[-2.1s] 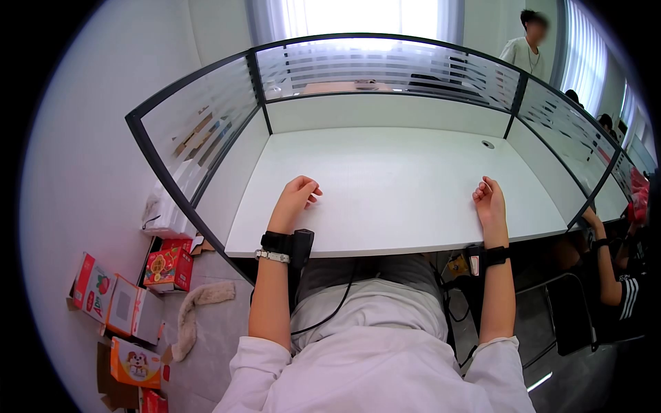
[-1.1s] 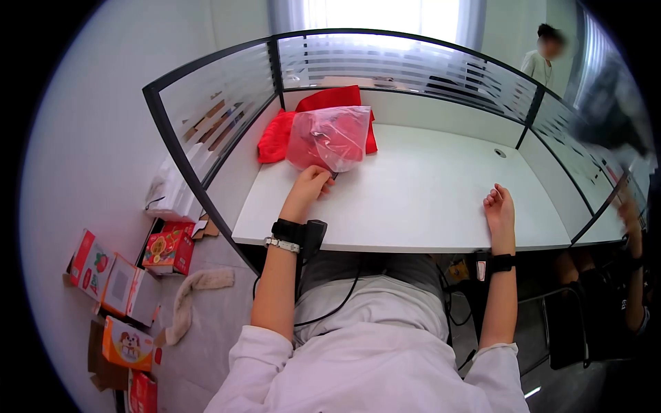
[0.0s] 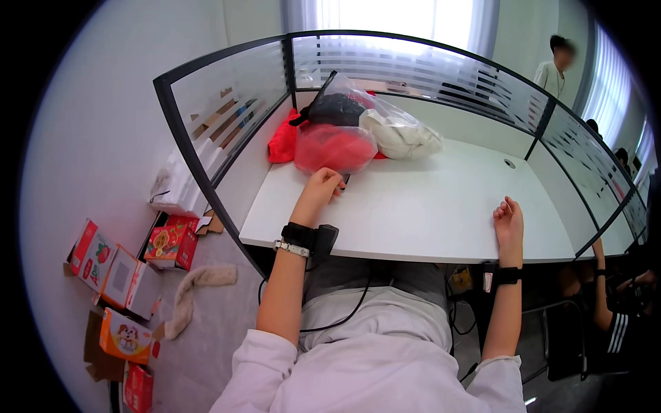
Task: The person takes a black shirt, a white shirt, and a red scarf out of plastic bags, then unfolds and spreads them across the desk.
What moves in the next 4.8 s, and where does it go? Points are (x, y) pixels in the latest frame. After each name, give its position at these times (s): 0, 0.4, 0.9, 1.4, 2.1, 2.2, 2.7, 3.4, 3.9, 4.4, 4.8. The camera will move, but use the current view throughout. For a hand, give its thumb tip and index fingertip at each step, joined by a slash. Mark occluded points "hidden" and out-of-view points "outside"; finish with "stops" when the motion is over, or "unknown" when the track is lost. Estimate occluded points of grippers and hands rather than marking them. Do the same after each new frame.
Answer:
clear plastic zip bag: (372, 119) (372, 119) (372, 119) (372, 119) (370, 115) (376, 113) (465, 72) (440, 8) (432, 148) (429, 148) (432, 129)
black shirt: (335, 110) (335, 110) (335, 110) (335, 110) (337, 106) (339, 107) (439, 137) (488, 222) stops
white shirt: (401, 135) (401, 135) (401, 135) (401, 135) (404, 128) (409, 122) (479, 77) (418, 195) stops
right hand: (509, 195)/(506, 195) (509, 196)/(506, 196) (496, 195)/(493, 196) (461, 194)/(461, 201) (440, 130)/(437, 134) (448, 110)/(445, 113) outside outside (460, 90)/(469, 82) (468, 187)/(476, 161) (496, 129)/(491, 104)

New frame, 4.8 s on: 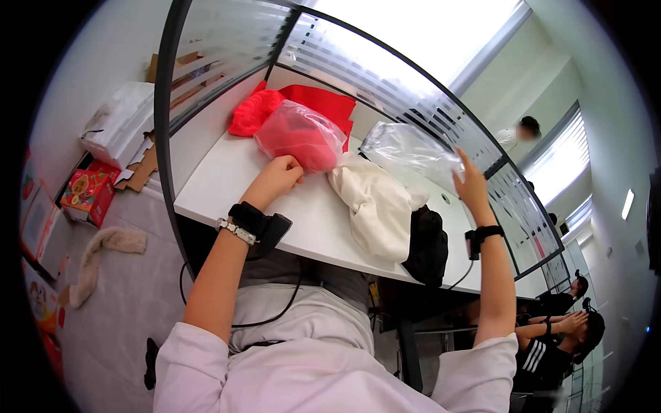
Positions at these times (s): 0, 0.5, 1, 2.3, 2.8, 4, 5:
clear plastic zip bag: (411, 152) (521, 184) (506, 189) stops
black shirt: (427, 246) (427, 246) (427, 246) (406, 259) (390, 225) (406, 191) (396, 244)
left hand: (301, 167)/(300, 171) (302, 166)/(301, 171) (301, 166)/(301, 171) (301, 167)/(301, 171) (303, 167)/(302, 171) (302, 166)/(301, 171) (365, 182)/(361, 204)
right hand: (458, 168)/(461, 147) (527, 184)/(553, 181) (465, 236)/(478, 233) (408, 234)/(411, 210) (397, 239)/(418, 197) (439, 175)/(426, 162) (440, 226)/(427, 216)

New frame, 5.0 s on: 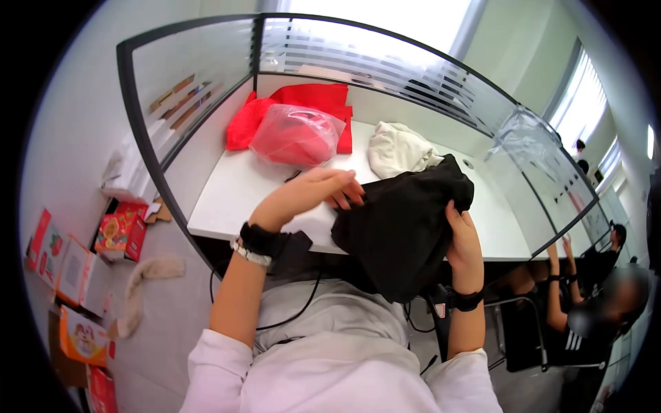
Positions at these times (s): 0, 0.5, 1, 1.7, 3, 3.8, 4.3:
black shirt: (403, 225) (348, 254) (326, 339) (318, 342) (334, 319) (324, 302) (347, 278)
left hand: (350, 168)/(355, 191) (296, 194)/(310, 180) (103, 309)/(149, 330) (331, 291)/(347, 254) (337, 246)/(353, 223) (303, 212)/(285, 147) (280, 203)/(292, 174)
right hand: (447, 197)/(433, 189) (419, 312)/(419, 283) (432, 388)/(416, 377) (369, 294)/(358, 281) (428, 317)/(433, 302) (418, 274)/(423, 251) (467, 222)/(464, 214)

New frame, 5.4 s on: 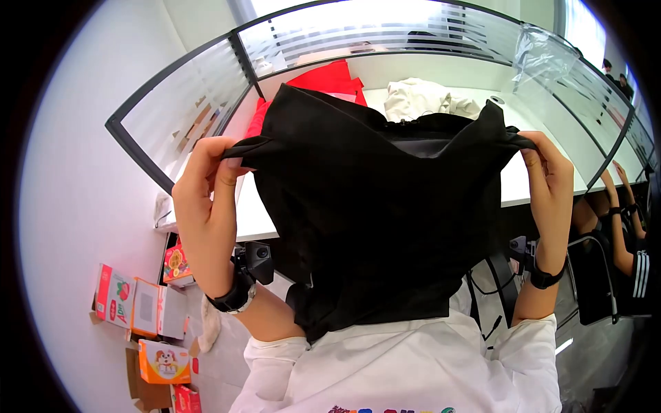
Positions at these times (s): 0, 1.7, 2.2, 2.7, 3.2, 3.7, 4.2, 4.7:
black shirt: (382, 217) hidden hidden (398, 204) (387, 165) (394, 174) (415, 202) (414, 250)

